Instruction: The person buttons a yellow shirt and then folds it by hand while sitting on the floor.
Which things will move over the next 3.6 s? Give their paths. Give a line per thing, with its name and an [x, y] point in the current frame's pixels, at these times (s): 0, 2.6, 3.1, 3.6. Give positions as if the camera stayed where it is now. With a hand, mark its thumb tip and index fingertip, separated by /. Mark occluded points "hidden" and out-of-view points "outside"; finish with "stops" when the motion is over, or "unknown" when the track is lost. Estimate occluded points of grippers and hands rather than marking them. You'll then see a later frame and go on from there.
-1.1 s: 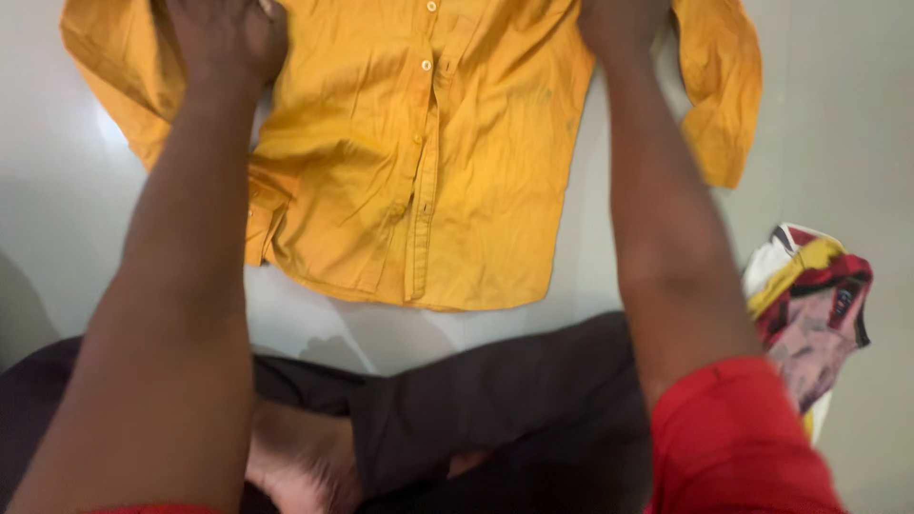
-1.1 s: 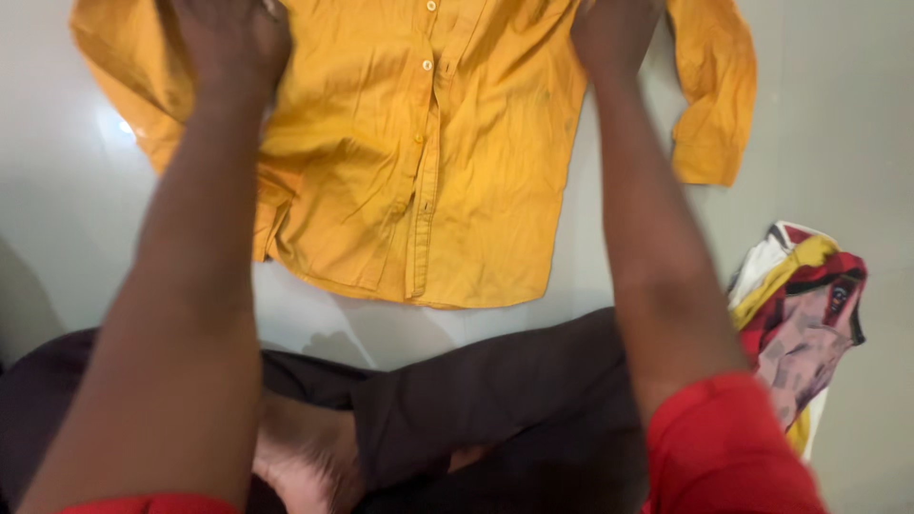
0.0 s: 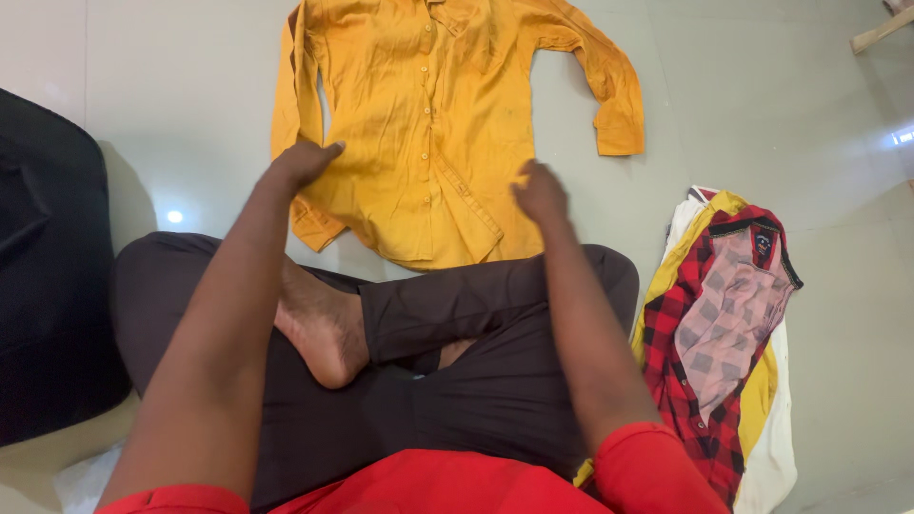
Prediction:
right hand: [510, 188]/[523, 176] [443, 199]/[461, 177] [439, 202]/[453, 192] [453, 203]/[462, 198]

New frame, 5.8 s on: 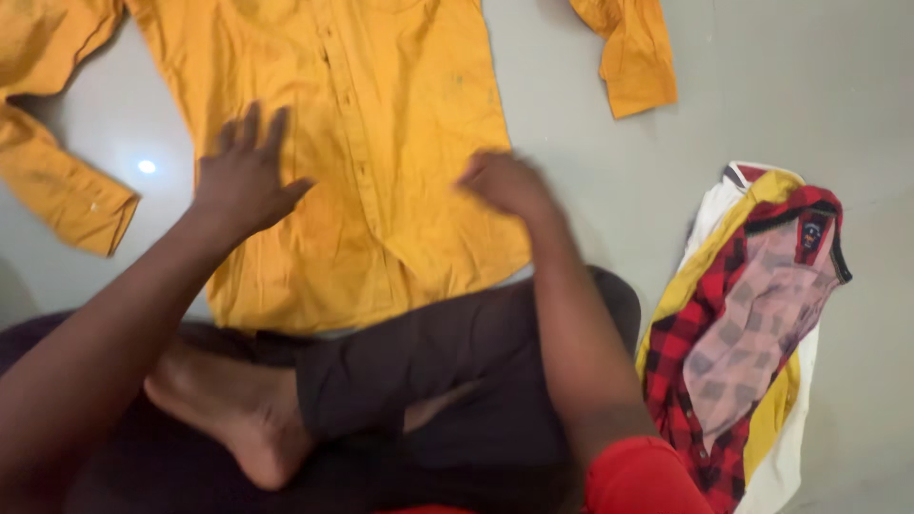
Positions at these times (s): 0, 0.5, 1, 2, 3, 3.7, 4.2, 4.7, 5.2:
yellow long-sleeved button-up shirt: [344, 89] [335, 97] [335, 107] [330, 95] [331, 82] [329, 75] [328, 80] [325, 89] [316, 104]
left hand: [309, 185]/[279, 109] [224, 199]/[202, 200] [359, 232]/[351, 222] [358, 267]/[317, 206] [228, 111]/[167, 83] [353, 240]/[296, 172] [344, 257]/[293, 174] [354, 233]/[335, 210] [342, 273]/[330, 268]
right hand: [457, 186]/[472, 183] [498, 163]/[510, 160] [409, 241]/[417, 222] [473, 203]/[496, 185] [448, 169]/[468, 142] [450, 187]/[480, 166] [456, 181]/[478, 175] [401, 226]/[420, 220] [327, 340]/[354, 337]

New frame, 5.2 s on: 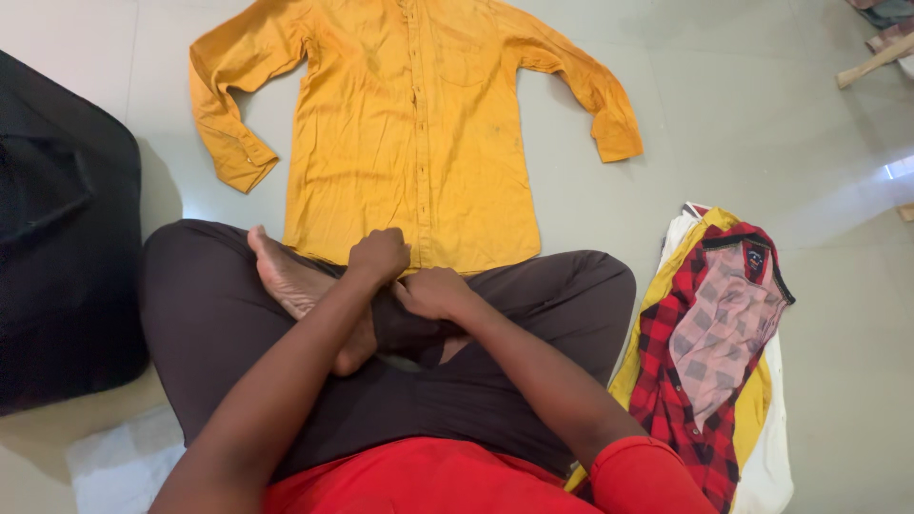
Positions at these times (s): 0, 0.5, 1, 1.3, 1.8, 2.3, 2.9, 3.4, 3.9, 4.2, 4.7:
left hand: [407, 247]/[396, 248] [403, 246]/[397, 247] [389, 221]/[380, 215] [401, 216]/[395, 213] [406, 202]/[399, 201] [404, 206]/[408, 202] [405, 220]/[406, 215] stops
right hand: [393, 286]/[408, 298] [391, 302]/[395, 301] [383, 302]/[383, 298] [429, 205]/[432, 210] [426, 216]/[429, 214] [410, 232]/[427, 220] [425, 221]/[425, 217] [429, 220]/[430, 212] [425, 218]/[423, 218] [423, 221]/[421, 220] [428, 214]/[425, 214]

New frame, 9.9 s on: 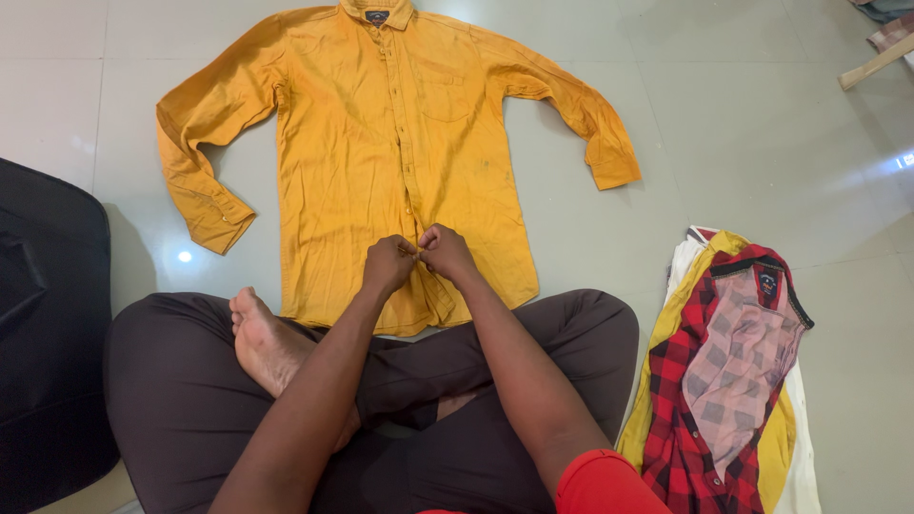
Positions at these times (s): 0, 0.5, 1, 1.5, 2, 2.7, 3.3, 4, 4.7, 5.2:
left hand: [413, 257]/[409, 254] [408, 254]/[405, 251] [409, 254]/[407, 251] [410, 254]/[406, 252] [410, 253]/[406, 249] [409, 247]/[405, 253] [408, 249]/[403, 252] [405, 253]/[403, 250] [424, 299]/[394, 265] [395, 290]/[388, 281]
right hand: [422, 256]/[425, 247] [424, 249]/[427, 241] [419, 249]/[423, 241] [418, 252]/[422, 245] [421, 248]/[419, 242] [416, 252]/[421, 242] [418, 255]/[416, 248] [416, 268]/[428, 259] [438, 277]/[438, 259] [461, 277]/[452, 258]

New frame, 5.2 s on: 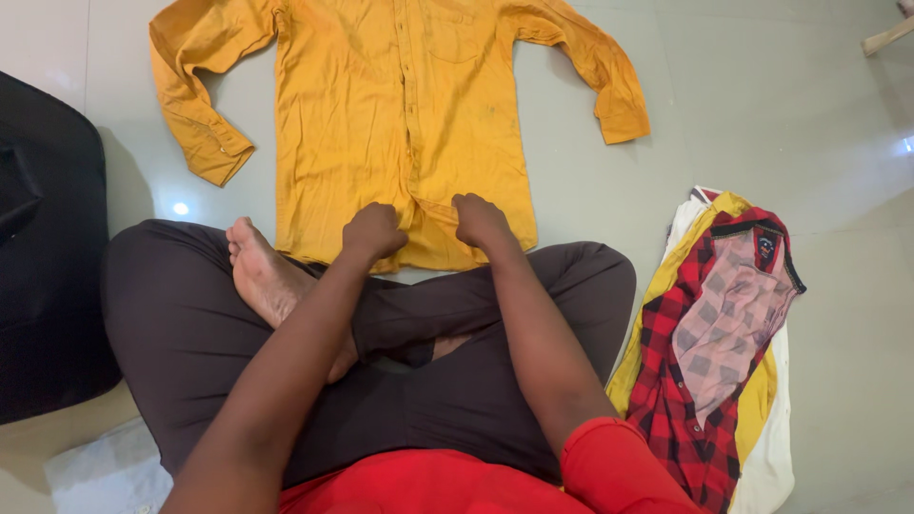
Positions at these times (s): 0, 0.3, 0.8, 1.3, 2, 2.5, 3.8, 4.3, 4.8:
yellow long-sleeved button-up shirt: [407, 109] [410, 109] [406, 120] [411, 126] [402, 119] [408, 128] [408, 117] stops
left hand: [399, 236]/[392, 227] [397, 242]/[389, 239] [420, 244]/[380, 180] [427, 247]/[388, 179] [410, 144]/[405, 142] [401, 165]/[404, 165] [411, 181]/[405, 179] stops
right hand: [465, 227]/[457, 209] [444, 265]/[436, 251] [445, 218]/[466, 164] [446, 212]/[464, 164] [411, 171]/[417, 164] [419, 181]/[424, 168] [423, 177]/[420, 174] [418, 178]/[415, 176] [418, 172]/[416, 178]

